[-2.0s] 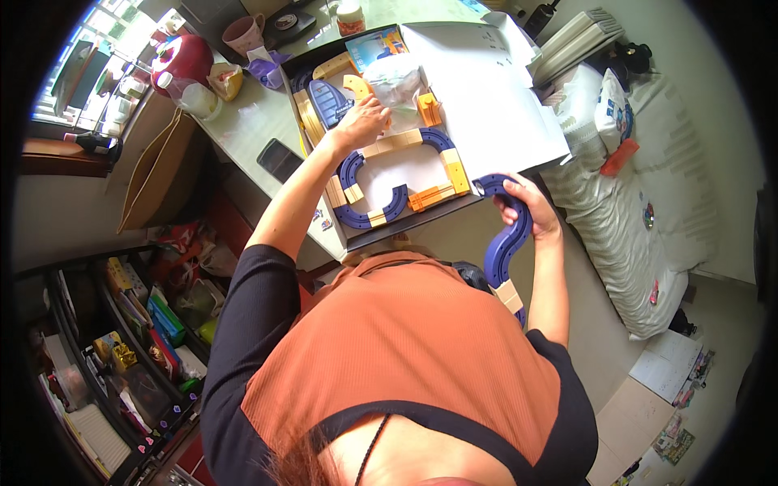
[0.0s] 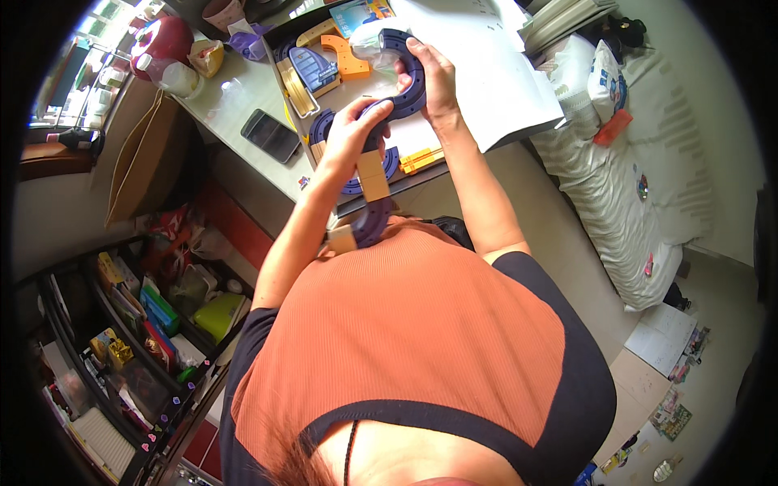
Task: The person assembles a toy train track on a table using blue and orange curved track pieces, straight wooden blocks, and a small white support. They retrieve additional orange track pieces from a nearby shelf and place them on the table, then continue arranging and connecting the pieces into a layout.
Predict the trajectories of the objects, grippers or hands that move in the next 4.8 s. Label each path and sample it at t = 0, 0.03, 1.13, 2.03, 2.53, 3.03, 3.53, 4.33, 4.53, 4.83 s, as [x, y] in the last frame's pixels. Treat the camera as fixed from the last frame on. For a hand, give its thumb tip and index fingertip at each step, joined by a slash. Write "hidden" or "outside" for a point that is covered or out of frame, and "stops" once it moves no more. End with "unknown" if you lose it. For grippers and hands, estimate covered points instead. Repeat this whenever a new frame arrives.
blue half-circle track piece: [412, 68] [413, 69] [391, 125] [377, 141] [384, 138] stops
blue curved track with short wooden end: [371, 225] [376, 224] [324, 242] [336, 225] [398, 180] [476, 165] [411, 109] [407, 113] stops
blue curved track piece: [378, 123] [378, 124] [286, 162] [291, 150] [318, 145] [242, 265] [305, 159] [364, 133] [361, 171] [358, 252]
straight wooden track block: [372, 176] [376, 177] [303, 202] [312, 184] [348, 151] [276, 212] [366, 126] [378, 125] [385, 166] [388, 242]
left hand: [391, 105]/[391, 109] [391, 105]/[391, 107] [279, 138]/[300, 136] [280, 125]/[300, 122] [339, 148]/[321, 111] [297, 215]/[281, 210] [374, 138]/[355, 122] [367, 148]/[367, 124] [366, 186]/[364, 160] [377, 264]/[361, 238]
right hand: [410, 45]/[400, 50] [412, 47]/[401, 51] [390, 109]/[390, 103] [385, 133]/[382, 123] [367, 159]/[365, 163] [443, 146]/[439, 152] [396, 115]/[404, 101] [388, 132]/[375, 108] [389, 180]/[383, 158] [388, 257]/[380, 236]

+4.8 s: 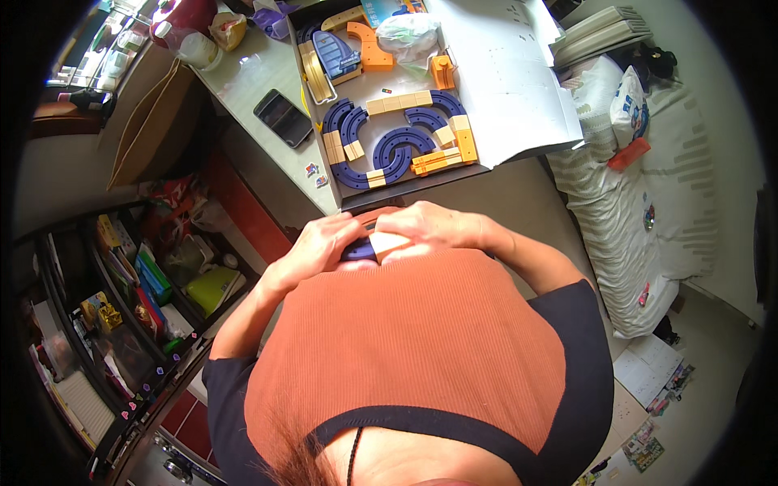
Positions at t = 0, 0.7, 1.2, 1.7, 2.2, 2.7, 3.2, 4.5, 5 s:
blue curved track piece: [357, 250] [354, 272] [364, 273] [311, 136] [384, 130] [373, 121] [383, 122] [395, 117] [394, 120]
straight wooden track block: [389, 244] [386, 268] [392, 269] [434, 123] [420, 125] [435, 115] [442, 120] [451, 123] [389, 150]
left hand: [375, 265]/[362, 236] [350, 286]/[351, 263] [361, 288]/[353, 267] [308, 126]/[319, 133] [386, 117]/[379, 114] [372, 132]/[374, 111] [374, 131]/[372, 115] [370, 125]/[380, 113] [332, 148]/[341, 141]
right hand: [387, 260]/[382, 237] [388, 275]/[390, 263] [399, 279]/[393, 264] [431, 128]/[431, 135] [409, 141]/[416, 122] [422, 128]/[429, 112] [433, 130]/[438, 117] [440, 125]/[458, 119] [387, 161]/[393, 143]

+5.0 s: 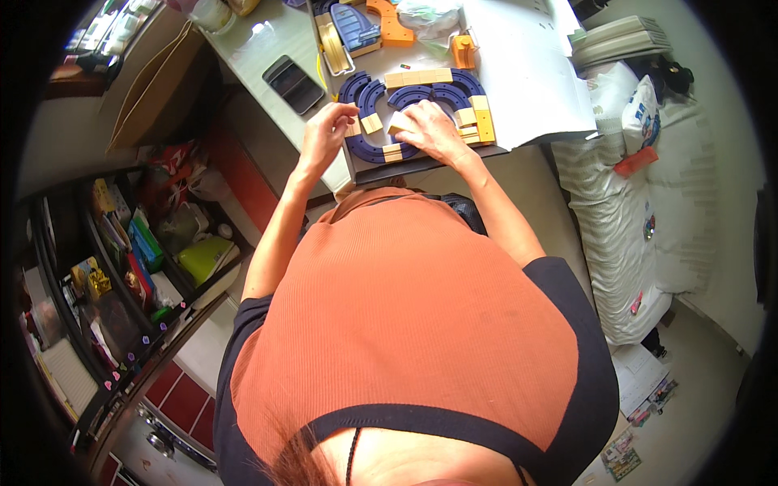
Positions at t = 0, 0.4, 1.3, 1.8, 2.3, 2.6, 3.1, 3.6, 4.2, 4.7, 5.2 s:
straight wooden track block: [402, 124] [370, 165] hidden hidden hidden hidden hidden hidden hidden hidden hidden
white rectangular plastic bin: hidden hidden hidden hidden hidden [25, 270] [41, 283] [41, 283] [35, 279] stops
left hand: [343, 117]/[354, 110] [336, 157]/[339, 147] [299, 256]/[300, 249] [208, 341]/[206, 335] [165, 344]/[161, 337] [105, 285]/[97, 277] [55, 249]/[47, 244] [56, 247]/[51, 243] stops
right hand: [399, 135]/[406, 117] [377, 165]/[373, 147] [347, 143]/[340, 141] [205, 277]/[201, 277] [95, 257]/[94, 255] [34, 230]/[35, 228] unknown

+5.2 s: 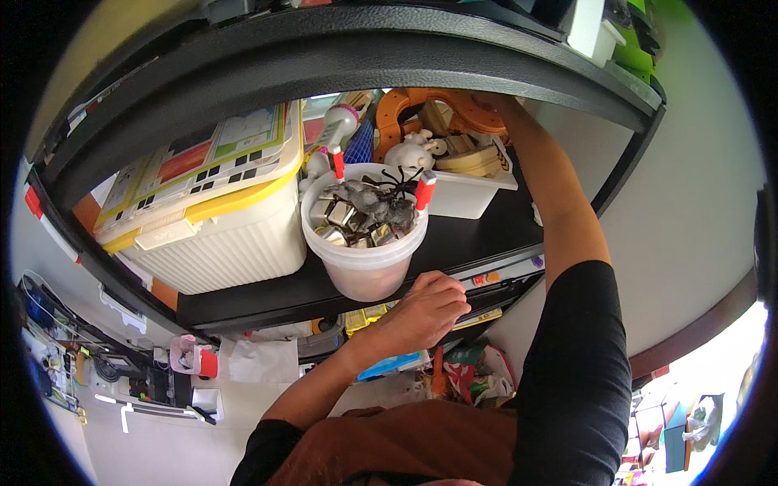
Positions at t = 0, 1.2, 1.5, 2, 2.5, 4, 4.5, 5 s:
orange S-curve track with white flag: hidden hidden hidden hidden [567, 146] outside outside hidden
orange S-curve track with striped gate: [391, 109] [395, 109] [399, 103] [432, 108] [493, 140] outside outside outside
orange S-curve track with support post: [470, 111] [455, 95] [460, 89] [526, 112] [549, 107] outside outside outside
short orange curved track piece: hidden hidden hidden hidden [452, 86] [321, 485] outside outside
left hand: [454, 319]/[467, 312] [454, 320]/[466, 313] [454, 319]/[465, 314] [452, 319]/[463, 314] [452, 318]/[462, 313] [258, 479]/[302, 470] outside outside
right hand: [448, 78]/[458, 66] [442, 109]/[450, 78] [446, 98]/[451, 73] [500, 88]/[513, 63] [549, 122]/[560, 92] outside outside unknown

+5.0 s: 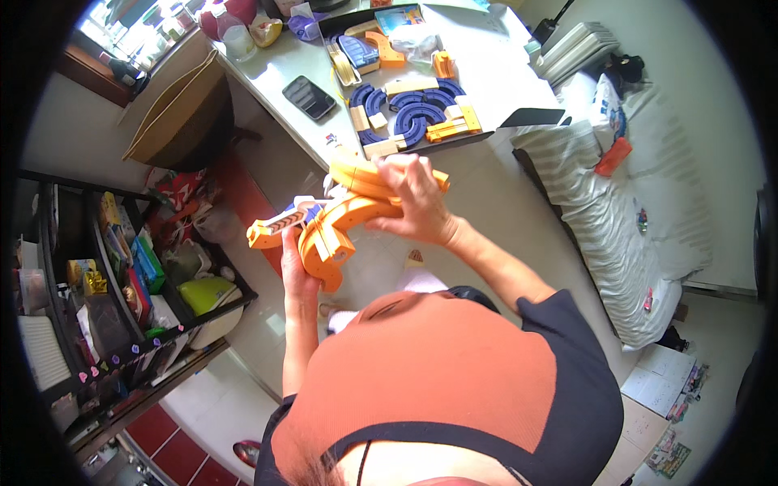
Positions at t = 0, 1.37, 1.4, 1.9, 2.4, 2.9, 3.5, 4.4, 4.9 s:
orange S-curve track with white flag: [371, 179] [430, 119] stops
orange S-curve track with striped gate: [316, 249] [362, 121] [373, 112] [433, 109] [425, 108] [390, 50] [457, 14] [359, 67] [370, 64]
orange S-curve track with support post: [367, 211] [421, 65] [427, 63] [464, 60] [468, 84] [461, 103] [481, 80] [421, 79] [430, 60]
short orange curved track piece: [269, 233] [332, 81] [344, 71] [397, 57] [394, 39] [387, 38] [341, 33] [401, 78] [472, 138]
short blue track piece: [304, 213] [361, 72] [371, 67] [413, 66] [407, 67] [406, 79] [356, 77] [379, 117] [453, 166]
left hand: [281, 226]/[303, 213] [337, 85]/[355, 83] [344, 82]/[359, 81] [409, 73]/[390, 63] [413, 60]/[404, 59] [392, 60]/[382, 57] [347, 56]/[345, 62] [395, 107]/[383, 102] [473, 170]/[458, 157]
right hand: [367, 223]/[379, 158] [447, 72]/[437, 50] [447, 72]/[435, 44] [457, 74]/[435, 54] [433, 85]/[429, 72] [425, 75]/[418, 80] [460, 49]/[451, 59] [394, 59]/[405, 45] [479, 168]/[443, 148]

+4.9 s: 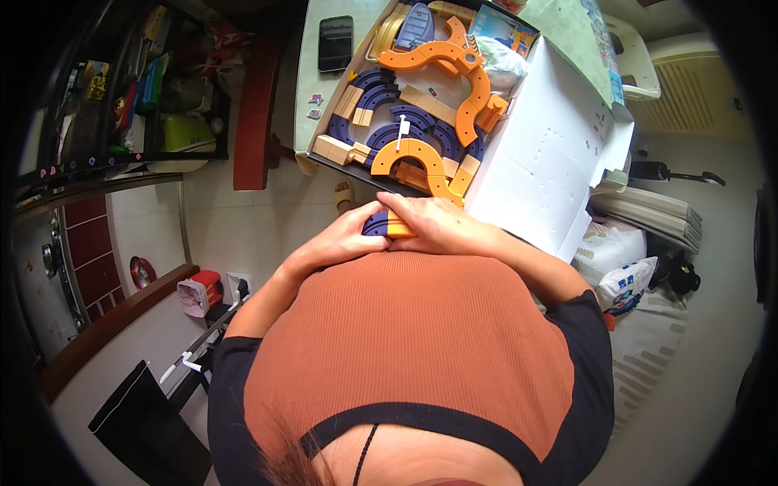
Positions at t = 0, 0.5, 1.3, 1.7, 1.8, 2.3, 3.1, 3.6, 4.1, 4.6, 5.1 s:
orange S-curve track with striped gate: [421, 55] [421, 55] [421, 55] [421, 55] [421, 55] [421, 55] [421, 55] [420, 82] [388, 219] [374, 241] [304, 223]
orange S-curve track with support post: [475, 97] [475, 97] [475, 97] [475, 97] [475, 97] [475, 97] [472, 105] [482, 99] [447, 225] [435, 248] [481, 241]
short orange curved track piece: [401, 224] [395, 249] [398, 253] [458, 234] [468, 193] [462, 157] [464, 172] stops
short blue track piece: [376, 225] [370, 248] [372, 247] [309, 222] [310, 165] [360, 110] [373, 81] hidden hidden hidden hidden
left hand: [387, 245]/[397, 217] [385, 273]/[392, 232] [386, 272]/[386, 229] [321, 230]/[321, 209] [322, 179]/[318, 156] [365, 120]/[359, 96] [365, 106]/[375, 85] [427, 102]/[432, 60] [404, 235]/[399, 193] [399, 268]/[380, 220] [344, 246]/[325, 215]
right hand: [394, 249]/[382, 201] [386, 262]/[391, 233] [385, 262]/[392, 230] [432, 238]/[454, 216] [440, 200]/[461, 183] [444, 160]/[462, 150] [464, 92]/[492, 80] [462, 107]/[486, 75] [426, 230]/[441, 196] [412, 257]/[431, 224] [452, 249]/[483, 222]

